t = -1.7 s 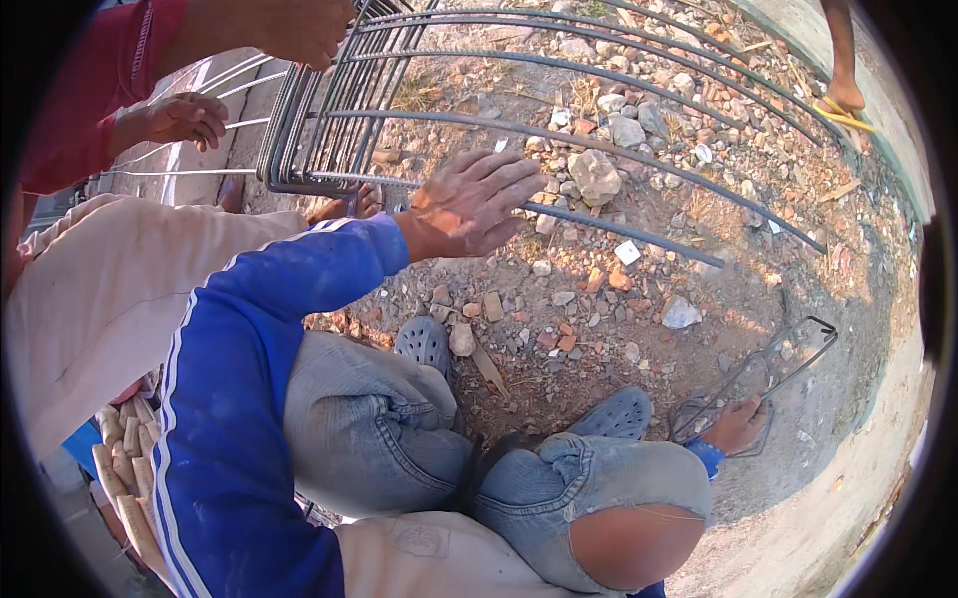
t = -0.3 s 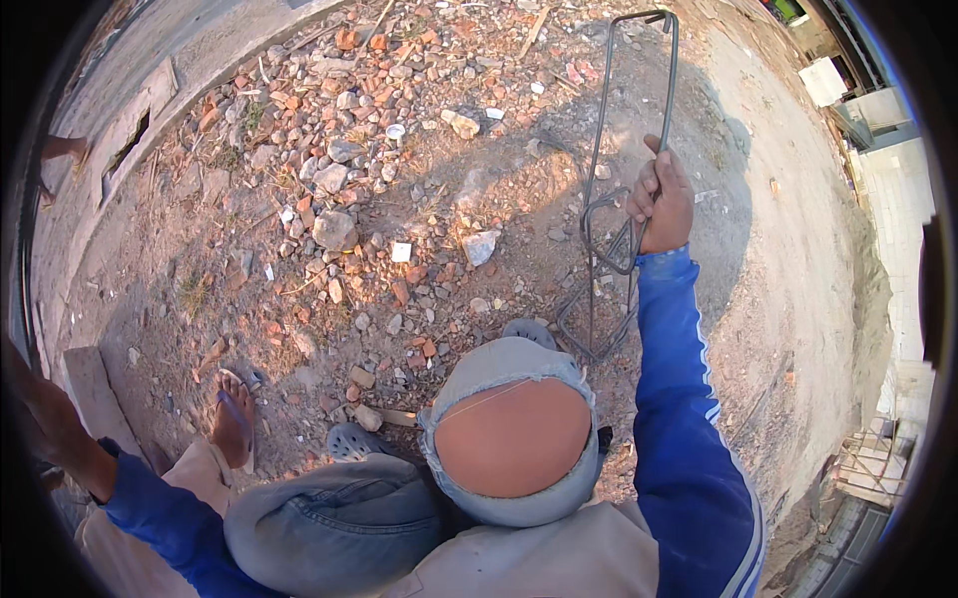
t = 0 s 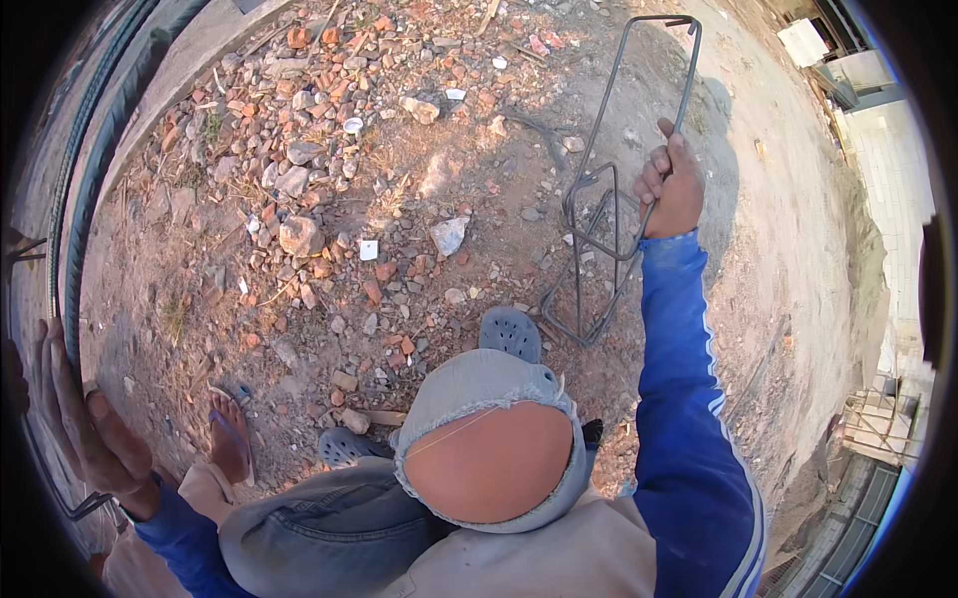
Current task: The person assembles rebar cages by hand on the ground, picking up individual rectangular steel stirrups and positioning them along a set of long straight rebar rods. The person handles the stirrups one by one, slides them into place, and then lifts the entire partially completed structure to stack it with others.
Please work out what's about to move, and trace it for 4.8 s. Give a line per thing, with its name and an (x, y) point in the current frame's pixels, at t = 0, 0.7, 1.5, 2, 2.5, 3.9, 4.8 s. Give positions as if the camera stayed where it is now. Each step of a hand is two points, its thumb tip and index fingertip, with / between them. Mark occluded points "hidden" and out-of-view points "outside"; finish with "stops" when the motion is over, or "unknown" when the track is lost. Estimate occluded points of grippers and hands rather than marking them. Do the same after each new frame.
rectangular steel stirrup: (636, 138) (686, 128) (625, 119) (519, 100) (501, 45) (586, 229) (415, 47)
rectangular steel stirrup: (596, 251) (591, 251) (442, 258) stops
left hand: (110, 364)/(82, 309) (616, 288)/(618, 278) (547, 289)/(537, 262) (396, 230)/(372, 143) (298, 278)/(265, 222) (284, 286)/(255, 230) (272, 274)/(232, 217)
right hand: (676, 136)/(657, 122) (741, 134)/(710, 104) (681, 141)/(652, 134) (595, 125)/(567, 126) (576, 72)/(560, 68) (563, 191)/(566, 204) (507, 82)/(500, 107)

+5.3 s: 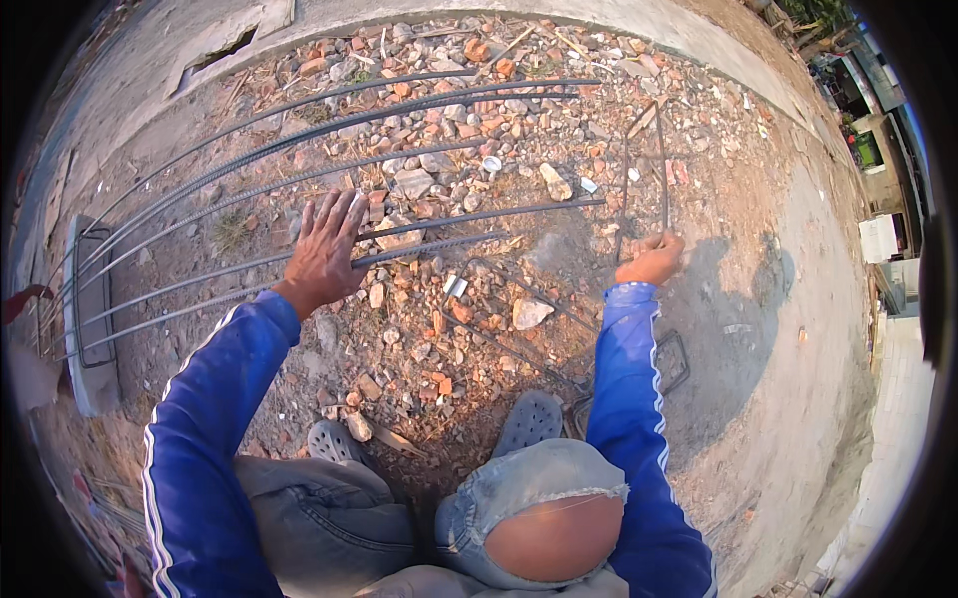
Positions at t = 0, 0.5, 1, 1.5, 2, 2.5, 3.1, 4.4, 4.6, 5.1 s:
rectangular steel stirrup: (644, 187) (552, 152) (327, 210) (335, 211) (238, 220) (244, 218) (207, 240) stops
rectangular steel stirrup: (521, 329) (521, 329) (521, 329) (521, 329) (521, 329) (552, 321) (616, 201) (349, 219) (290, 218) (267, 223)
rectangular steel stirrup: (651, 371) (651, 371) (651, 371) (651, 371) (651, 371) (651, 371) (651, 371) (651, 371) (641, 385) (659, 390)
left hand: (366, 264)/(362, 196) (366, 270)/(362, 208) (335, 297)/(312, 229) (326, 219)/(322, 217) (224, 222)/(224, 219) (216, 230)/(210, 224) (332, 265)/(321, 199) (321, 222)/(322, 225) (264, 216)/(265, 208) (238, 223)/(240, 214)
right hand: (669, 233)/(656, 243) (591, 227)/(579, 248) (510, 257)/(494, 250) (591, 361)/(608, 350) (524, 363)/(502, 374) (567, 334)/(549, 335) (636, 175)/(630, 188) (637, 427)/(636, 437) (631, 418)/(629, 433) (651, 416)/(653, 420)

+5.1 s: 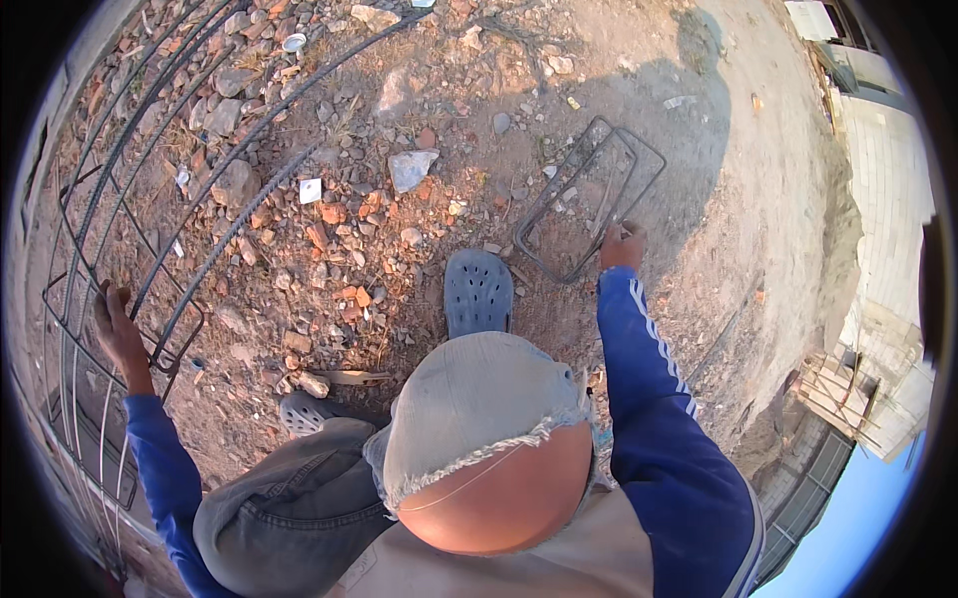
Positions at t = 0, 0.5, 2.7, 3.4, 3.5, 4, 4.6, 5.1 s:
rectangular steel stirrup: (129, 269) (128, 280) (125, 313) (110, 358) stops
rectangular steel stirrup: (606, 202) (627, 197) (170, 230) (165, 235) (148, 248) (101, 335) stops
rectangular steel stirrup: (575, 200) (575, 200) (555, 183) (552, 169) (542, 178) outside (248, 71) (161, 214)
left hand: (110, 293)/(109, 281) (115, 293)/(114, 280) (108, 328)/(93, 322) (131, 290)/(107, 277) (121, 304)/(102, 290) (91, 360)/(73, 364) (175, 285)/(113, 265) (235, 433)/(208, 450)
right hand: (615, 224)/(620, 227) (646, 189)/(636, 183) (559, 151)/(555, 129) (548, 152)/(551, 138) (564, 142)/(565, 131) outside (206, 39)/(216, 25) (177, 94)/(184, 57)

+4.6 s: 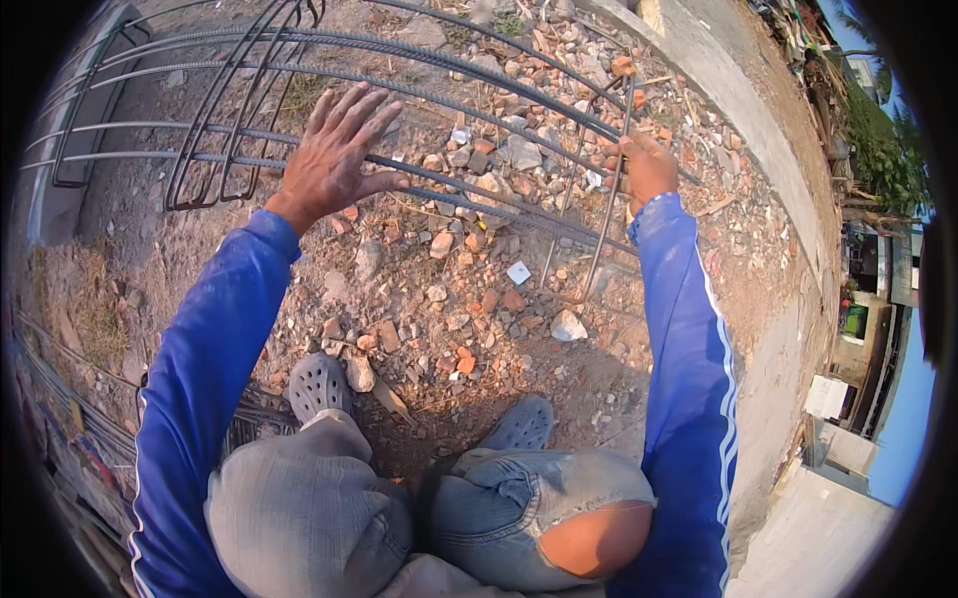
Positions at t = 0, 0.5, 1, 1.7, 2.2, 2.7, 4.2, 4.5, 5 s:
rectangular steel stirrup: (606, 187) (471, 151) stops
bundle of steel stirrups: hidden (170, 475) (170, 475) (170, 475) (198, 478) (230, 487) (663, 398) (730, 408) (708, 383)
left hand: (401, 192)/(401, 103) (249, 322)/(206, 296) (219, 465)/(172, 446) (244, 474)/(204, 463) (261, 482)/(220, 455) (265, 484)/(252, 464) (565, 472)/(535, 359) (737, 444)/(727, 392) (715, 449)/(763, 388)
right hand: (622, 138)/(621, 131) (621, 169)/(631, 148) (564, 243)/(567, 223) (523, 255)/(519, 240) (506, 263)/(501, 251) (476, 268)/(468, 259) (547, 349)/(540, 335) (610, 366)/(597, 336) (689, 484)/(684, 466)

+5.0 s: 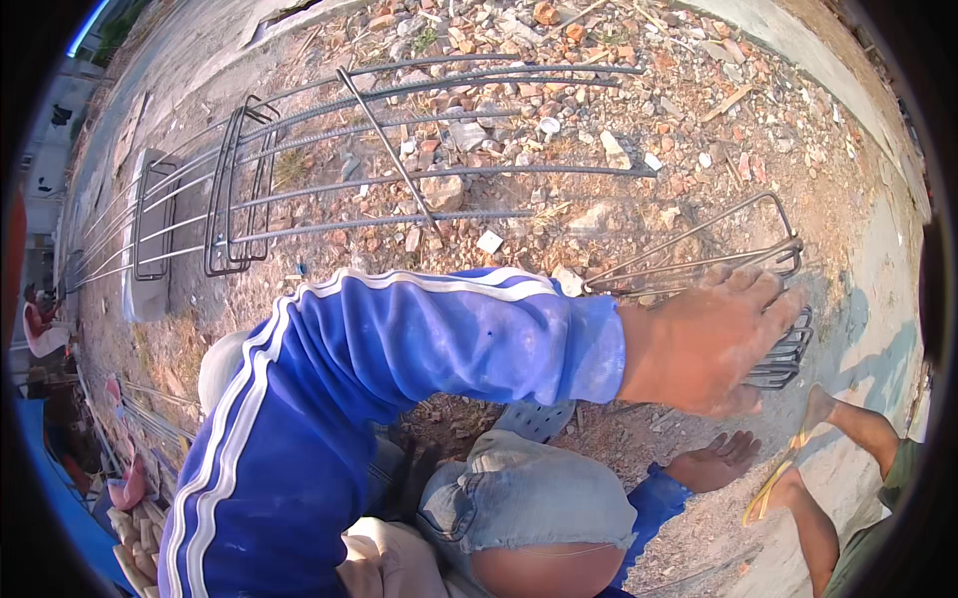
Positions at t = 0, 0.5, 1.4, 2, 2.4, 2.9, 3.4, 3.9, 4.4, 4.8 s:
rectangular steel stirrup: (389, 149) (386, 156) (333, 165) (332, 164) (330, 156) stops
bundle of steel stirrups: (711, 299) (692, 289) stops
rectangular steel stirrup: hidden hidden (724, 359) (733, 403) (733, 416) (737, 401) (803, 440) (724, 402) (689, 361) (757, 338)
rectangular steel stirrup: hidden hidden hidden (725, 294) (725, 294) (670, 251) (633, 247) (641, 249) (633, 305) (629, 310)
left hand: (738, 399)/(793, 281) (362, 248)/(385, 198) (319, 216)/(321, 203) (324, 212)/(328, 201) (381, 207)/(389, 180) (674, 303)/(622, 257) (594, 268)/(591, 270) (602, 305)/(603, 309) (609, 344)/(601, 336) (580, 375)/(584, 360)
right hand: (758, 458)/(758, 433) (672, 327)/(692, 330) (717, 378)/(705, 377) (715, 482)/(699, 480) (697, 501)/(678, 501) (696, 513)/(679, 512) (769, 526)/(762, 516) (668, 456)/(675, 456) (667, 356)/(648, 354) (753, 389)/(748, 374)

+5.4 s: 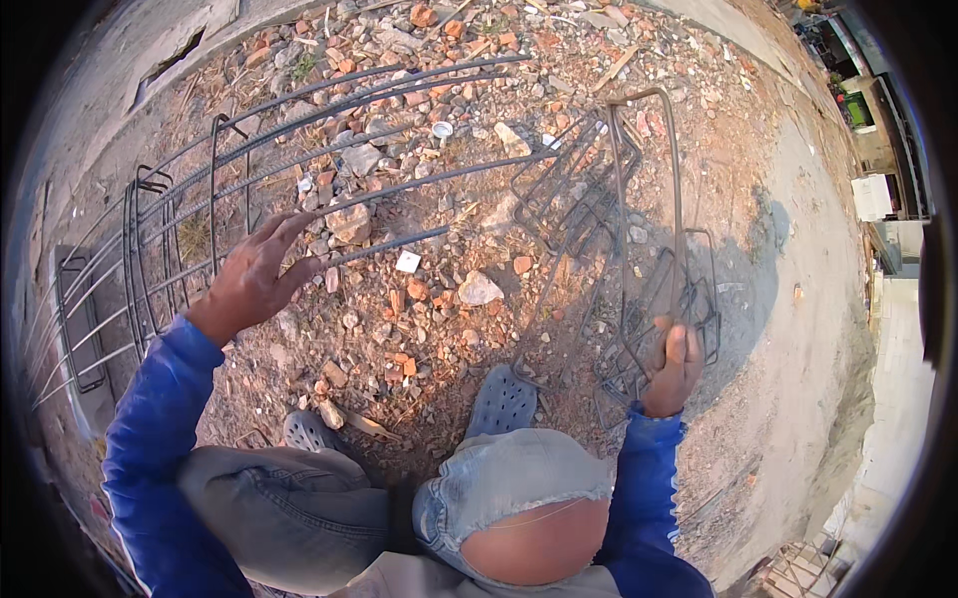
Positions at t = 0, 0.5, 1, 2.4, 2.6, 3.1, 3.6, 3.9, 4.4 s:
rectangular steel stirrup: (230, 202) (230, 202) (230, 202) (230, 202) (230, 202) (230, 202) (230, 202) (230, 202) (206, 216)
rectangular steel stirrup: (647, 239) (622, 322) hidden hidden hidden hidden hidden hidden hidden
rectangular steel stirrup: (561, 321) (561, 321) (561, 321) (573, 301) (567, 301) (572, 301) (613, 274) (643, 233) (451, 122)
left hand: (305, 261)/(303, 211) (270, 299)/(269, 232) (269, 281)/(260, 221) (275, 276)/(263, 216) (276, 283)/(264, 223) (272, 277)/(260, 219) (274, 283)/(259, 222) (284, 279)/(265, 214) (264, 294)/(223, 217)
right hand: (680, 329)/(659, 326) (602, 340)/(583, 349) (554, 323)/(563, 328) (522, 306)/(535, 304) (512, 315)/(524, 312) (595, 339)/(617, 327) (583, 305)/(588, 314) (637, 285)/(628, 278) (477, 163)/(468, 172)

